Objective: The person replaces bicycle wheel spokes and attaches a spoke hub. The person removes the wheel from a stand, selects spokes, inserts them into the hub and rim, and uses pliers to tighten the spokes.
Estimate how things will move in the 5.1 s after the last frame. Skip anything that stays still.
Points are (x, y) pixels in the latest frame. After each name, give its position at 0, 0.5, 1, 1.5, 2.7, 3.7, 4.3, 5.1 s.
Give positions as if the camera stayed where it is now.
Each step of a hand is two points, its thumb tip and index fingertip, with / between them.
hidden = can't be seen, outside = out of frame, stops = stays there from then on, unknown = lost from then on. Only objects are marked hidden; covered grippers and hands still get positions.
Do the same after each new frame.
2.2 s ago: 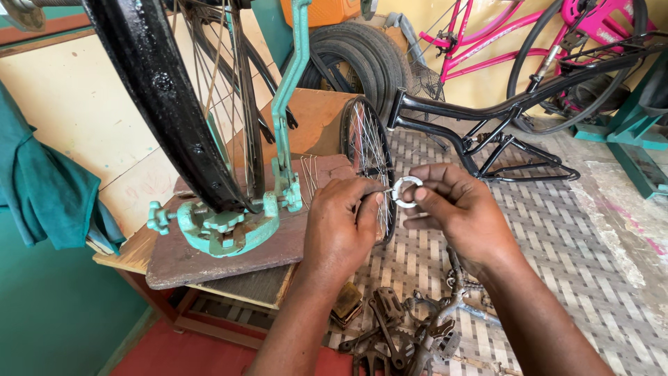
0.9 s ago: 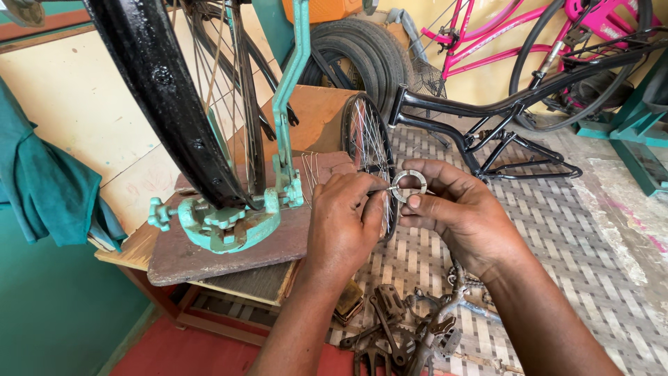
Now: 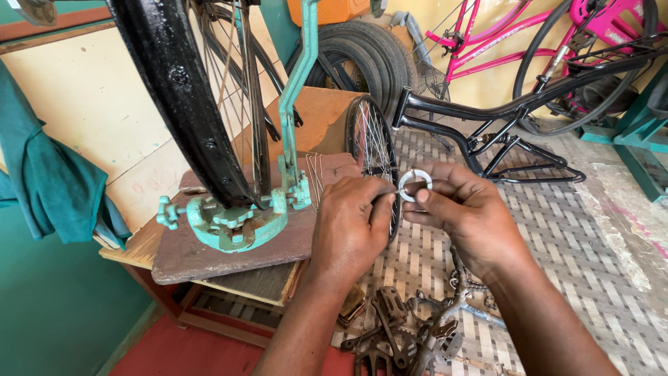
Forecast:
round metal spoke wrench: (414, 185) (415, 191) (415, 194) (419, 195) (414, 199) (416, 200) (420, 193) (407, 197)
right hand: (422, 193)/(417, 172) (419, 194)/(409, 171) (423, 191)/(411, 178) (429, 190)/(415, 178) (425, 195)/(413, 181) (424, 209)/(412, 193) (420, 204)/(414, 175) (407, 218)/(395, 191)

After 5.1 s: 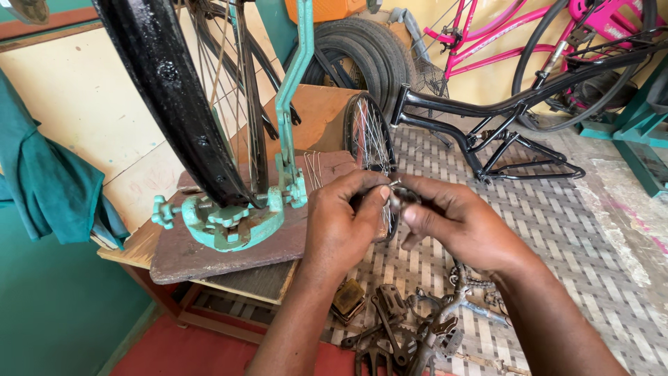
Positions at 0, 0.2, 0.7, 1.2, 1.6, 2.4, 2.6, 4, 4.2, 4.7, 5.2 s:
round metal spoke wrench: (405, 194) (405, 189) (395, 185) (398, 192) (394, 179) (395, 184) (393, 188) (400, 183) (395, 182) (388, 186) (395, 186)
right hand: (405, 215)/(393, 187) (420, 175)/(404, 199) (421, 179)/(404, 167) (412, 187)/(407, 177) (421, 190)/(411, 157) (414, 185)/(412, 160) (409, 190)/(403, 164) (416, 191)/(414, 159) (410, 192)/(412, 161) (411, 196)/(415, 166) (416, 188)/(414, 163)

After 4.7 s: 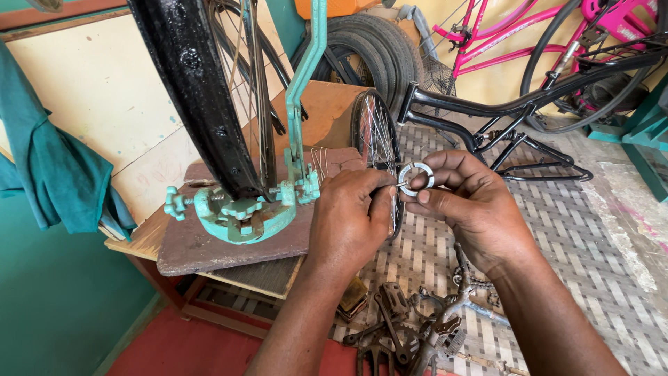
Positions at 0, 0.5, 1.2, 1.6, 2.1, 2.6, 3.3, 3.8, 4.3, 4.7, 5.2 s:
round metal spoke wrench: (415, 179) (420, 179) (360, 209) (344, 213) stops
single metal spoke: (399, 185) (403, 186) (348, 209) (183, 238) hidden hidden hidden hidden hidden (170, 218) (170, 218)
bundle of metal spokes: hidden hidden hidden hidden hidden hidden outside outside (651, 176) (485, 169) (521, 185)
left hand: (390, 189)/(391, 185) (393, 189)/(393, 184) (350, 217)/(350, 213) (283, 219)/(287, 205) (552, 297)/(552, 277) outside outside outside (633, 209)/(647, 220) (451, 218)/(449, 240) (467, 235)/(483, 244)
right hand: (422, 193)/(426, 164) (427, 185)/(425, 161) (367, 212)/(363, 218) (364, 214)/(351, 208) (584, 203)/(585, 193) outside outside outside (632, 254)/(647, 240) (506, 169)/(496, 159) (557, 156)/(592, 121)

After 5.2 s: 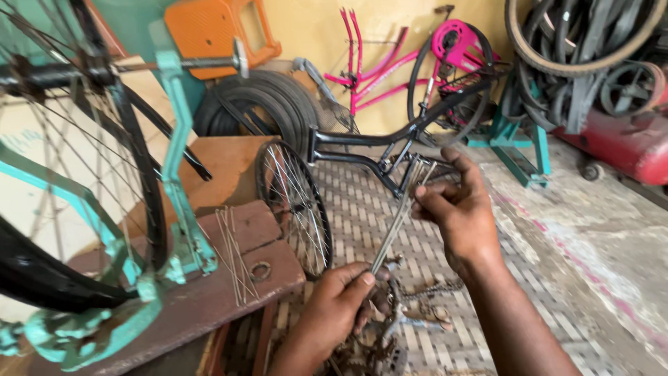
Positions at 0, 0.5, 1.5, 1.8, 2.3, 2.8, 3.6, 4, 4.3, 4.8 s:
bundle of metal spokes: (397, 225) (345, 295) (307, 224) (326, 193) (222, 247) (217, 268) stops
single metal spoke: hidden (438, 215) (409, 231) (399, 212) (336, 194) (318, 208) (326, 181) (331, 183) (330, 179) (334, 189)
left hand: (371, 275)/(387, 279) (338, 251)/(353, 256) (322, 243)/(331, 241) (318, 252)/(319, 252) (228, 270)/(215, 254) (271, 279)/(274, 266) (280, 265)/(290, 279) (283, 267)/(294, 277) (285, 267)/(293, 277) (296, 272)/(295, 268)
right hand: (422, 191)/(441, 156) (504, 178)/(520, 161) (369, 242)/(363, 237) (393, 213)/(394, 210) (336, 206)/(334, 206) (329, 200)/(331, 201) (313, 207)/(314, 209) (315, 207)/(312, 203) (318, 206)/(316, 198) (318, 204)/(319, 195)

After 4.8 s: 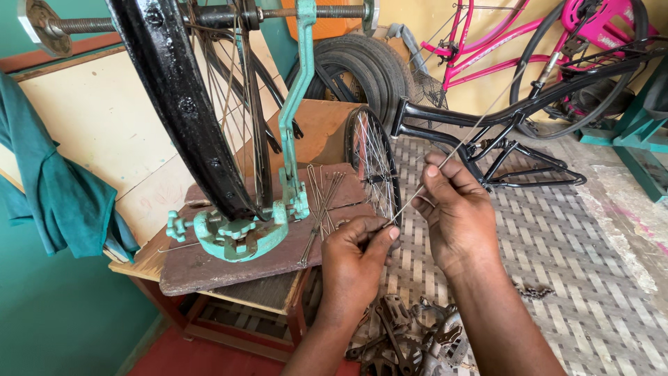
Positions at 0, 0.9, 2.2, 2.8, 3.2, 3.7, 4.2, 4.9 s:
single metal spoke: (451, 155) (449, 155) (438, 163) (449, 160) (448, 162) (448, 165) (440, 158) (328, 125)
left hand: (395, 231)/(392, 228) (393, 233)/(387, 227) (384, 228)/(382, 227) (385, 229)/(382, 227) (384, 230)/(381, 228) (380, 227)/(380, 229) (282, 249)/(264, 222) (111, 240)/(138, 230)
right hand: (431, 169)/(431, 160) (428, 173)/(432, 165) (426, 175)/(429, 153) (426, 174)/(429, 158) (427, 173)/(430, 156) (434, 172)/(434, 157) (414, 174)/(413, 162) (318, 134)/(317, 104)

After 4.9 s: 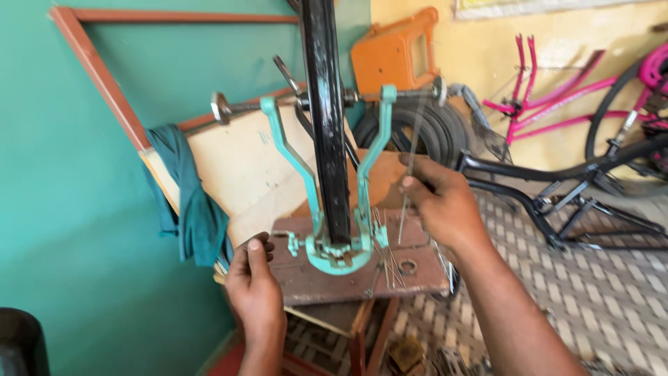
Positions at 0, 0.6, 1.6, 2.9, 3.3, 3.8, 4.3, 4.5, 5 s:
single metal spoke: (410, 172) (365, 155) (354, 163) (353, 132) (402, 55) outside outside outside outside
black-rimmed bicycle wheel: (326, 104) (330, 78) (345, 75) (323, 78) (345, 86) (345, 86) (345, 86) (345, 86) hidden
left hand: (256, 243)/(269, 238) (326, 194)/(328, 199) (360, 192)/(350, 197) (347, 197)/(337, 199) (284, 171)/(294, 174) outside/(648, 3) outside outside outside
right hand: (404, 178)/(402, 157) (367, 151)/(361, 134) (356, 162)/(349, 145) (365, 73)/(360, 66) (419, 36)/(419, 26) outside outside outside unknown

